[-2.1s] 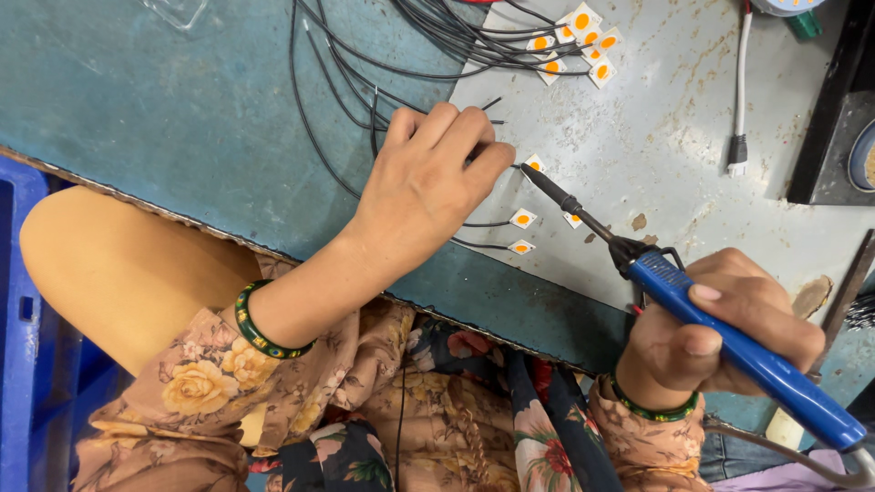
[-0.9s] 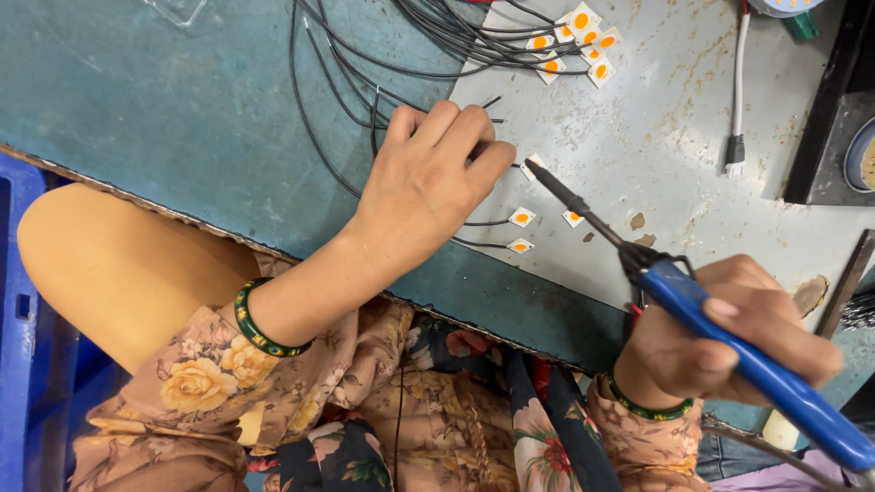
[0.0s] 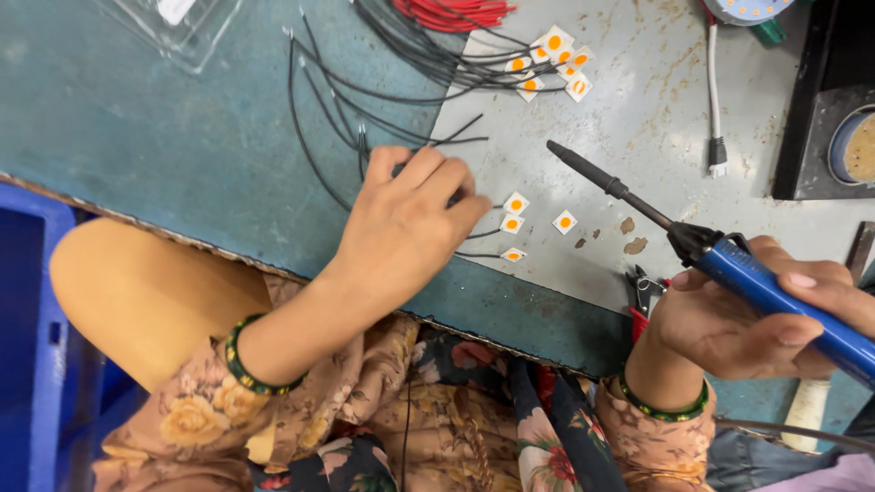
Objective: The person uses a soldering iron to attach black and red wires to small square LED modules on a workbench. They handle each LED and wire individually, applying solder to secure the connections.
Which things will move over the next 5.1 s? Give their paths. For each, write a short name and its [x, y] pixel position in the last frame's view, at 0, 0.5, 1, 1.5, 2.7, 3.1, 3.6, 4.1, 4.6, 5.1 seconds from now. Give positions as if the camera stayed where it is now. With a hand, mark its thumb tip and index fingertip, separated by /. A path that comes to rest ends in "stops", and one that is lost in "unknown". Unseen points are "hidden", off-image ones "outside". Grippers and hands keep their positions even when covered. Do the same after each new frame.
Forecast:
blue soldering iron: [738, 271] [839, 243] [849, 250] [830, 247] [691, 291] [676, 284] [664, 277] [660, 276] [656, 279] [650, 285]
square LED module: [565, 221] [565, 221] [556, 210] [513, 170] stops
short black wire: [390, 128] [390, 128] [390, 128] hidden [369, 145] [365, 142] stops
left hand: [463, 220]/[476, 208] [554, 244]/[557, 209] [559, 225]/[560, 201] [519, 159]/[516, 125] [485, 190]/[486, 180] stops
right hand: [810, 316]/[827, 277] outside outside outside [735, 338]/[751, 311] [714, 329]/[738, 298] [700, 323]/[725, 287] [692, 321]/[718, 285] [689, 318]/[714, 285] [673, 332]/[705, 295]

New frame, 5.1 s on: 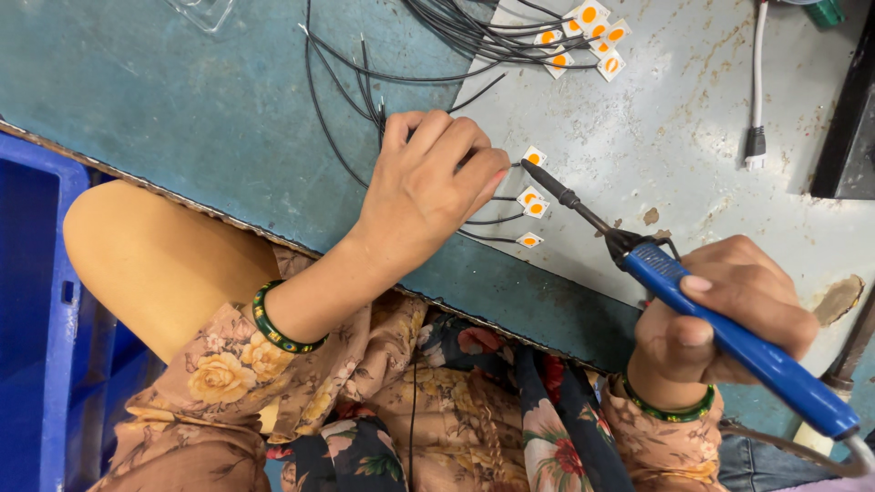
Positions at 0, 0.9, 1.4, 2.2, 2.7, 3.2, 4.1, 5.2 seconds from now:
blue soldering iron: [673, 283] [668, 283] [685, 285] [785, 237] outside outside outside outside
square LED module with black lead: [530, 198] [530, 198] [530, 198] [530, 198] [535, 204] [598, 161] hidden hidden
square LED module: [533, 159] [533, 159] [530, 158] [537, 172] [533, 194] [592, 156] hidden hidden
square LED module with black lead: [536, 208] [536, 208] [536, 208] [536, 208] [543, 217] [614, 172] hidden hidden
square LED module with black lead: [529, 241] [529, 241] [529, 241] [529, 241] [540, 218] [609, 171] hidden hidden
short black wire: [381, 130] [377, 130] [375, 133] [381, 116] [412, 137] [513, 205] hidden hidden
loose curved black wire: [332, 148] [332, 148] [332, 148] [332, 148] [332, 148] [332, 148] [332, 148] [349, 133]
left hand: [499, 172]/[498, 165] [499, 172]/[496, 166] [496, 176]/[491, 167] [505, 192]/[511, 172] [477, 223]/[489, 212] [527, 218]/[510, 207] [458, 52]/[460, 30] [339, 142]/[338, 144]
right hand: [694, 332]/[731, 296] [688, 328]/[724, 292] [731, 339]/[762, 317] [857, 290]/[872, 244] outside outside outside outside

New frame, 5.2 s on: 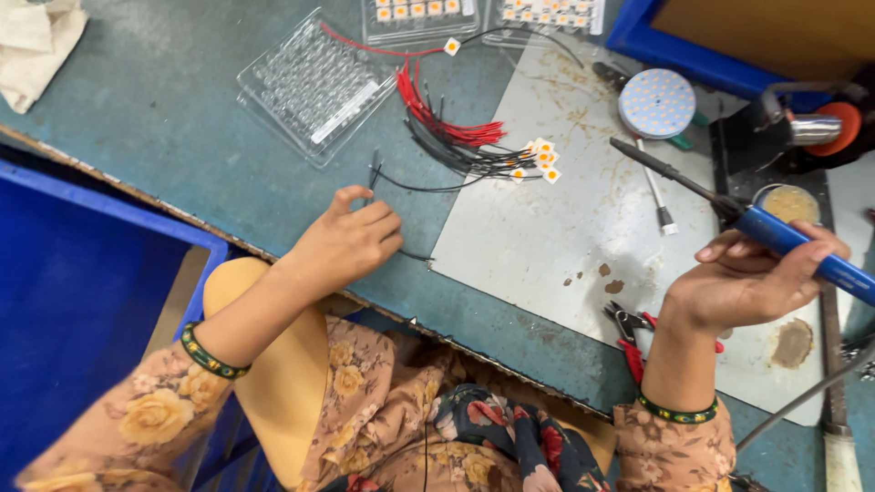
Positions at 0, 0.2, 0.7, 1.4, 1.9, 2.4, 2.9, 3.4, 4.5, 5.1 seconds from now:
blue soldering iron: [760, 225] [780, 225] [793, 226] [806, 222] [818, 221] [827, 222] [842, 233] [870, 240] [858, 242] [856, 248]
loose curved black wire: [390, 245] [381, 229] [504, 65] stops
bunch of black-wired LED modules: [481, 163] [481, 163] [481, 163] [496, 146] [494, 150] [488, 140] [495, 244] [551, 222] [578, 214] [528, 217]
left hand: [384, 243]/[383, 245] [390, 225]/[384, 218] [521, 66]/[515, 69] [482, 161]/[488, 124] [482, 158]/[481, 135] [478, 161]/[464, 141] [487, 218]/[506, 214] [539, 209]/[539, 201] [593, 288]/[608, 264] [611, 254]/[603, 236]
right hand: [836, 258]/[792, 238] [853, 268]/[805, 236] outside/[823, 239] outside/[834, 239] outside/[842, 236] outside/[852, 233] outside/[868, 243] outside outside outside

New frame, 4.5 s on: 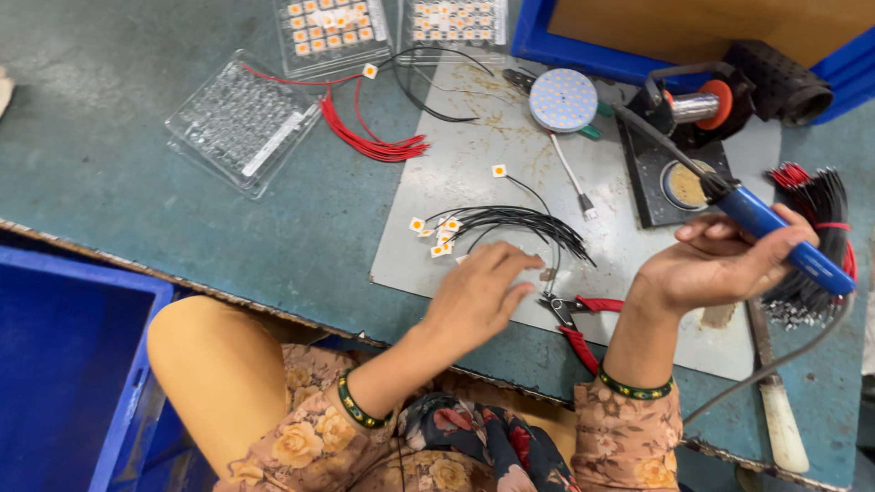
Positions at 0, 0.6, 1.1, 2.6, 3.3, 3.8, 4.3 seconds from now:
blue soldering iron: [741, 206] [744, 212] [677, 210] [584, 283] [519, 275] [513, 277] [510, 277]
bunch of black-wired LED modules: [503, 220] [470, 230] [495, 240] stops
left hand: [529, 287]/[538, 262] [544, 253]/[534, 237] [405, 179]/[399, 170] [446, 288]/[435, 291] [445, 283]/[430, 290] stops
right hand: [812, 244]/[765, 216] [800, 252]/[779, 220] [736, 238]/[701, 225] [622, 288]/[630, 286] [529, 287]/[554, 265] [520, 285]/[547, 267] [516, 286]/[542, 267]

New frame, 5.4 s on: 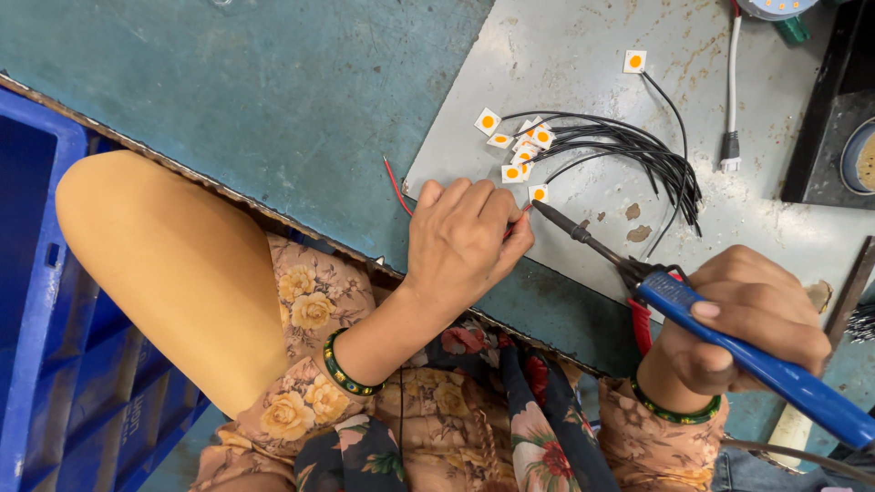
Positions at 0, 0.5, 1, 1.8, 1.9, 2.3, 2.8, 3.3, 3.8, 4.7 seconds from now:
blue soldering iron: [677, 303] [662, 305] [735, 307] [790, 292] [797, 292] [798, 284] [807, 292] [816, 293] [821, 289] [701, 315]
square LED module with black lead: [539, 194] [539, 194] [535, 193] [560, 228] stops
square LED module with black lead: hidden hidden hidden [529, 185] [535, 196] [532, 210] stops
square LED module with black lead: [511, 174] [511, 174] [511, 174] [511, 174] [517, 194] [551, 220] stops
short red wire: [458, 235] [455, 237] [459, 235] [475, 263] stops
short red wire: hidden hidden hidden hidden hidden hidden hidden outside outside [435, 243]
left hand: [526, 214]/[504, 224] [524, 214]/[503, 225] [526, 213]/[505, 224] [522, 211]/[514, 179] [519, 215]/[523, 190] [507, 249]/[509, 205] [495, 189]/[492, 167] outside outside [496, 239]/[483, 240]
right hand: [707, 355]/[737, 305] [678, 362]/[689, 312] [795, 375]/[796, 339] [846, 355]/[850, 322] [865, 354]/[861, 318] [868, 345]/[865, 306] outside outside outside [741, 380]/[762, 322]

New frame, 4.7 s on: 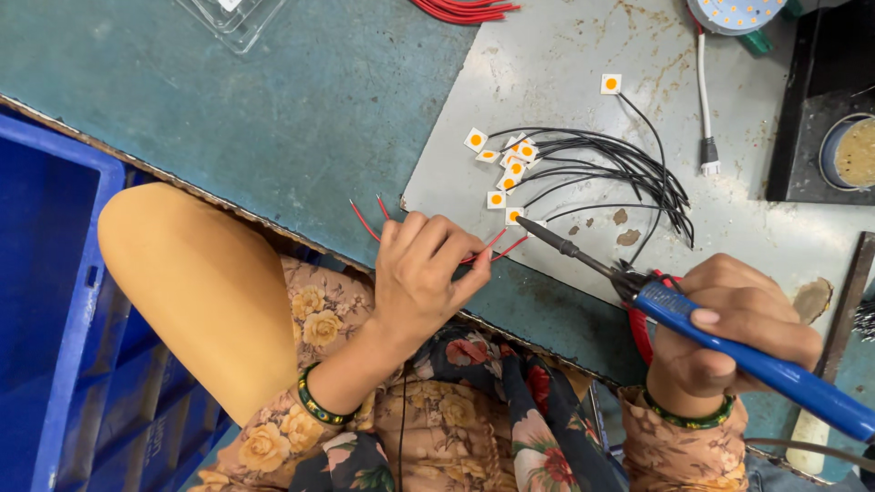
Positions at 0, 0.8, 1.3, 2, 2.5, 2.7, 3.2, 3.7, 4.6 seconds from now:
blue soldering iron: [675, 310] [647, 303] [643, 301] [627, 306] [654, 298] [649, 297] [637, 304] [635, 304] [775, 218]
right hand: [714, 369]/[736, 314] [672, 345]/[685, 298] [662, 347]/[675, 296] [639, 347]/[651, 308] [692, 341]/[710, 299] [682, 335]/[699, 296] [659, 352]/[668, 308] [654, 344]/[665, 302] [853, 217]/[793, 229]

